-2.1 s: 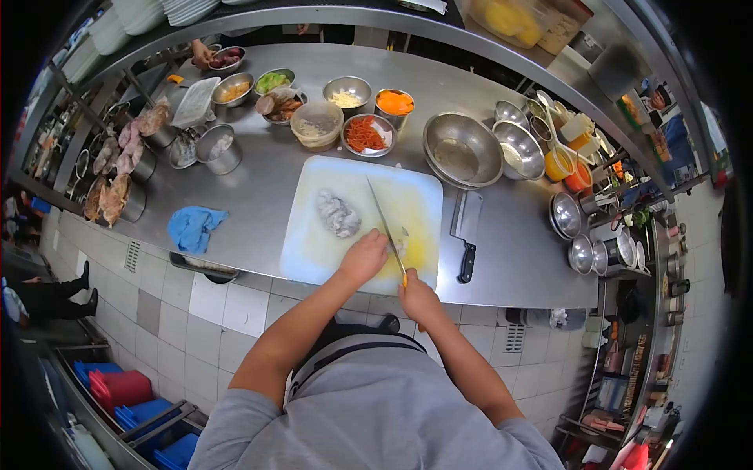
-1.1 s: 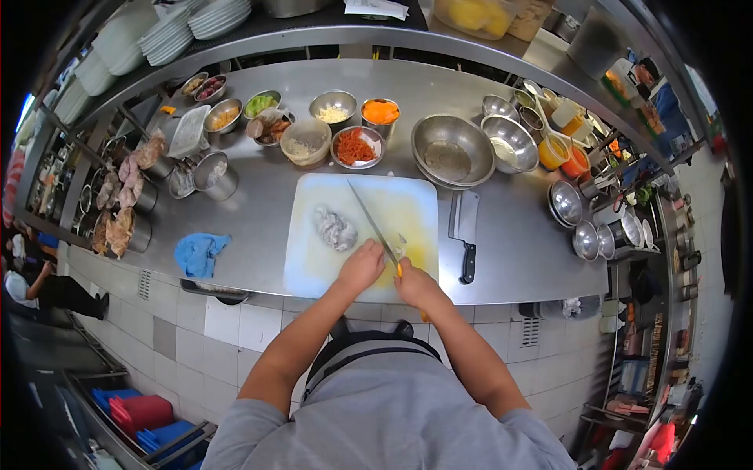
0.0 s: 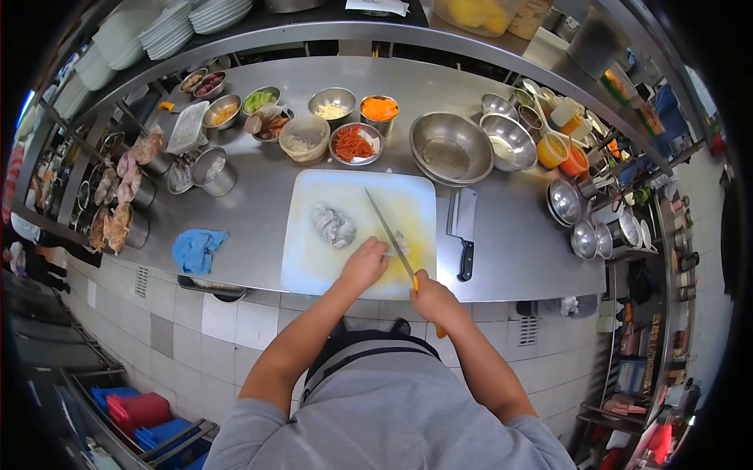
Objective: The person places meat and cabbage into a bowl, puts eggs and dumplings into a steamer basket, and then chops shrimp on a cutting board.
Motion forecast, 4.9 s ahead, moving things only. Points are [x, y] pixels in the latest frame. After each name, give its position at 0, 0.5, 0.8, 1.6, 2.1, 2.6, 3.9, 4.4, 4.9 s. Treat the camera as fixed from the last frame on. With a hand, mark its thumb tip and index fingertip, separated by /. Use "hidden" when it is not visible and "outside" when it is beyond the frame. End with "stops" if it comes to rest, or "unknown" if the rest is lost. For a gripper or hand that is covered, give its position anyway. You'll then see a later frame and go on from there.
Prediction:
long knife with yellow handle: [398, 250] [393, 248] [389, 238] [382, 238] [383, 248] [376, 246] [396, 252] [398, 247] [400, 247]
raw peeled shrimp: hidden hidden hidden hidden hidden hidden [348, 231] [377, 243] [378, 251]
left hand: [384, 256]/[385, 247] [385, 253]/[384, 246] [385, 253]/[383, 247] [380, 255]/[378, 254] [376, 258]/[374, 255] [373, 259]/[373, 256] [343, 242]/[345, 235] [380, 244]/[379, 243] [377, 256]/[374, 247]
right hand: [412, 288]/[420, 279] [406, 284]/[412, 277] [401, 271]/[409, 263] [394, 275]/[404, 267] [394, 286]/[403, 278] [388, 291]/[397, 282] [404, 293]/[414, 285] [413, 287]/[422, 278] [413, 288]/[422, 279]

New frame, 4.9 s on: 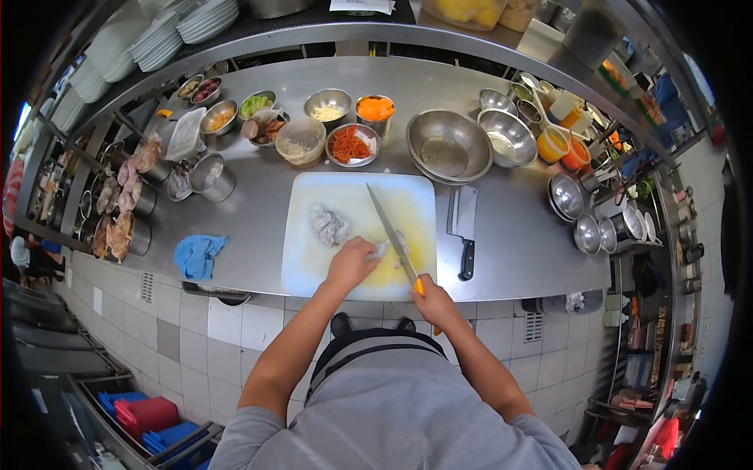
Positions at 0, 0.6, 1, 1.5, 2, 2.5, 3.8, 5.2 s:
long knife with yellow handle: [399, 248] [393, 244] [386, 238] [386, 243] [384, 246] [383, 251] [391, 253] [381, 250]
right hand: [413, 289]/[422, 279] [407, 284]/[416, 271] [400, 278]/[407, 268] [400, 280]/[407, 270] [401, 282]/[409, 272] [398, 287]/[405, 278] [411, 293]/[420, 283] [399, 288]/[408, 278]

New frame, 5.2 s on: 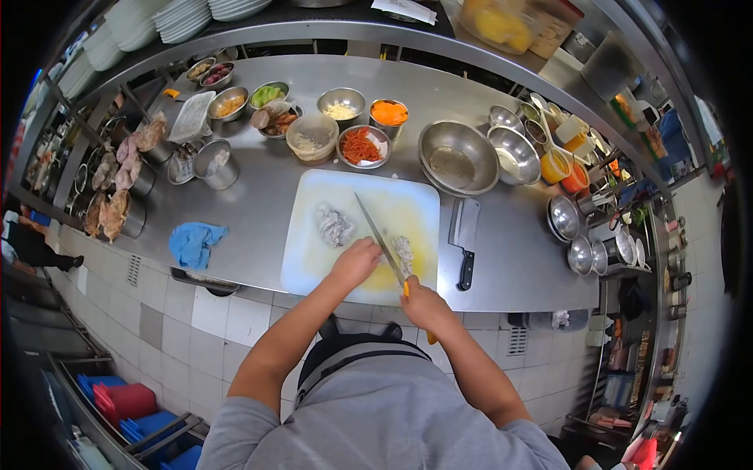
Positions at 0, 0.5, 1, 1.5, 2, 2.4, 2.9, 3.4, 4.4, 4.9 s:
long knife with yellow handle: [388, 255] [383, 251] [390, 242] [377, 249] [375, 247] [374, 251] [390, 246] [404, 246] stops
left hand: [377, 256]/[377, 251] [375, 256]/[374, 251] [373, 258]/[372, 252] [372, 255]/[371, 252] [371, 253]/[369, 251] [368, 252]/[366, 252] [339, 252]/[342, 243] [346, 234]/[344, 224] [380, 257]/[383, 250] [371, 245]/[375, 240]
right hand: [404, 294]/[412, 285] [395, 291]/[404, 281] [402, 280]/[411, 270] [390, 290]/[398, 281] [386, 286]/[394, 277] [384, 289]/[393, 281] [399, 288]/[409, 279] [413, 285]/[422, 277] stops

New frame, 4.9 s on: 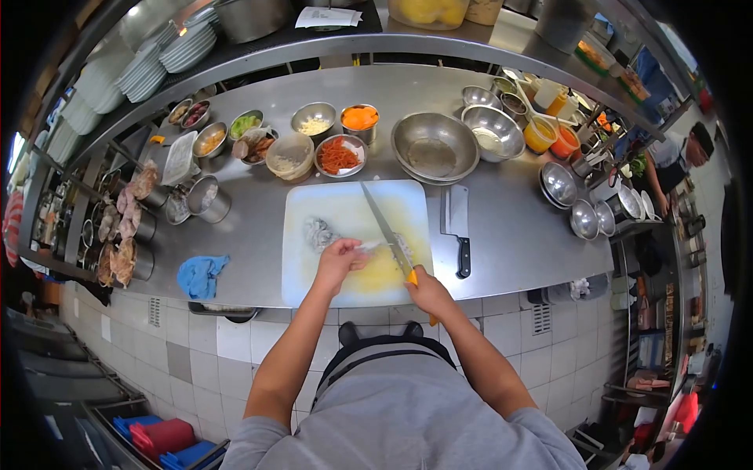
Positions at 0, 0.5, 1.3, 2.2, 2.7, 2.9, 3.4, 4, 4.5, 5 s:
long knife with yellow handle: [394, 242] [393, 244] [385, 252] [376, 238] [377, 238] [374, 244] [372, 247] [369, 242] [367, 239] [368, 246]
left hand: [357, 249]/[361, 243] [366, 258]/[365, 246] [375, 254]/[374, 248] [371, 255]/[369, 250] [368, 254]/[365, 251] [368, 253]/[368, 250] [368, 251]/[368, 249] [369, 260]/[366, 255] [366, 260]/[367, 253] [362, 259]/[360, 251]
right hand: [407, 280]/[416, 269] [407, 280]/[416, 270] [404, 290]/[411, 279] [395, 269]/[400, 259] [399, 271]/[405, 258] [399, 277]/[404, 265] [394, 287]/[402, 277] [390, 277]/[396, 265] [389, 270]/[395, 260] [389, 279]/[396, 264]

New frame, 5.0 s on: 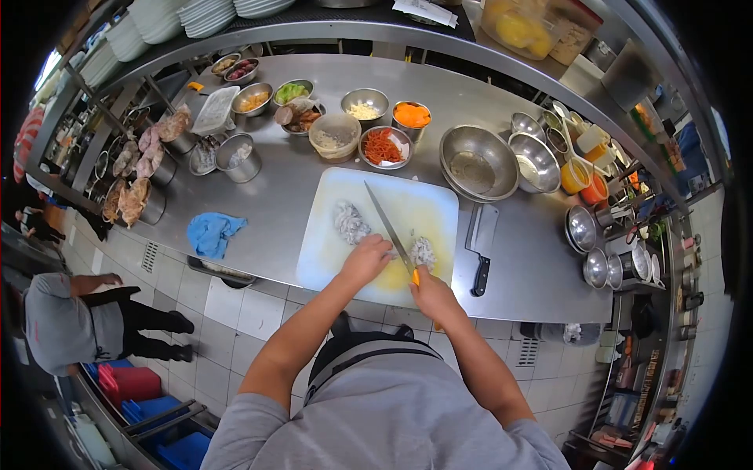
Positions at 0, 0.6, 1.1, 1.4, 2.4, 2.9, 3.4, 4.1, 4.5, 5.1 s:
left hand: [389, 256]/[389, 248] [392, 254]/[388, 248] [391, 256]/[390, 246] [398, 257]/[397, 247] [395, 254]/[394, 250] [394, 255]/[394, 246] [395, 253]/[394, 248] [391, 254]/[391, 248] [387, 252]/[387, 252] [356, 221]/[349, 211]

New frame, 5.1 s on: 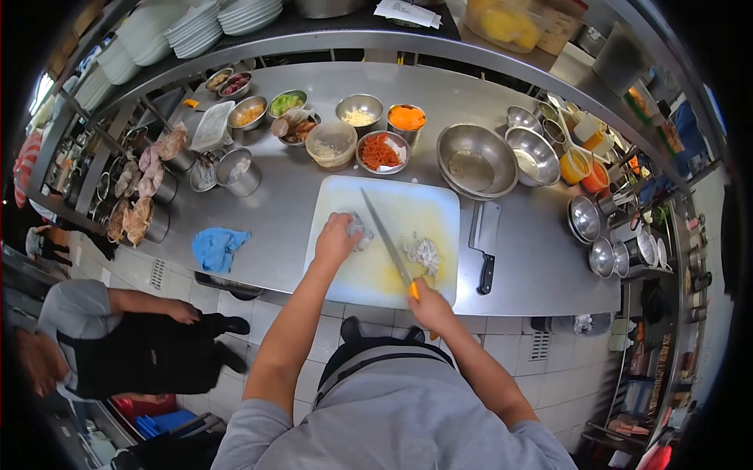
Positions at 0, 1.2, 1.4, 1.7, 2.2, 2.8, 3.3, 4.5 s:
long knife with yellow handle: [395, 255] [423, 257] [421, 256] [422, 255] [417, 253] [411, 243] [404, 242] [405, 259]
bunch of raw peeled shrimp: [355, 230] [392, 246] [393, 247] [398, 252] stops
left hand: [357, 228]/[350, 218] [403, 270]/[398, 241] [406, 263]/[398, 234] [409, 267]/[404, 243] [402, 253]/[401, 248] [402, 253]/[399, 245] stops
right hand: [409, 294]/[416, 282] [434, 295]/[442, 283] [433, 294]/[441, 283] [434, 293]/[442, 282] [436, 293]/[441, 285] [430, 278]/[434, 271] [422, 276]/[425, 269] [418, 300]/[425, 291]

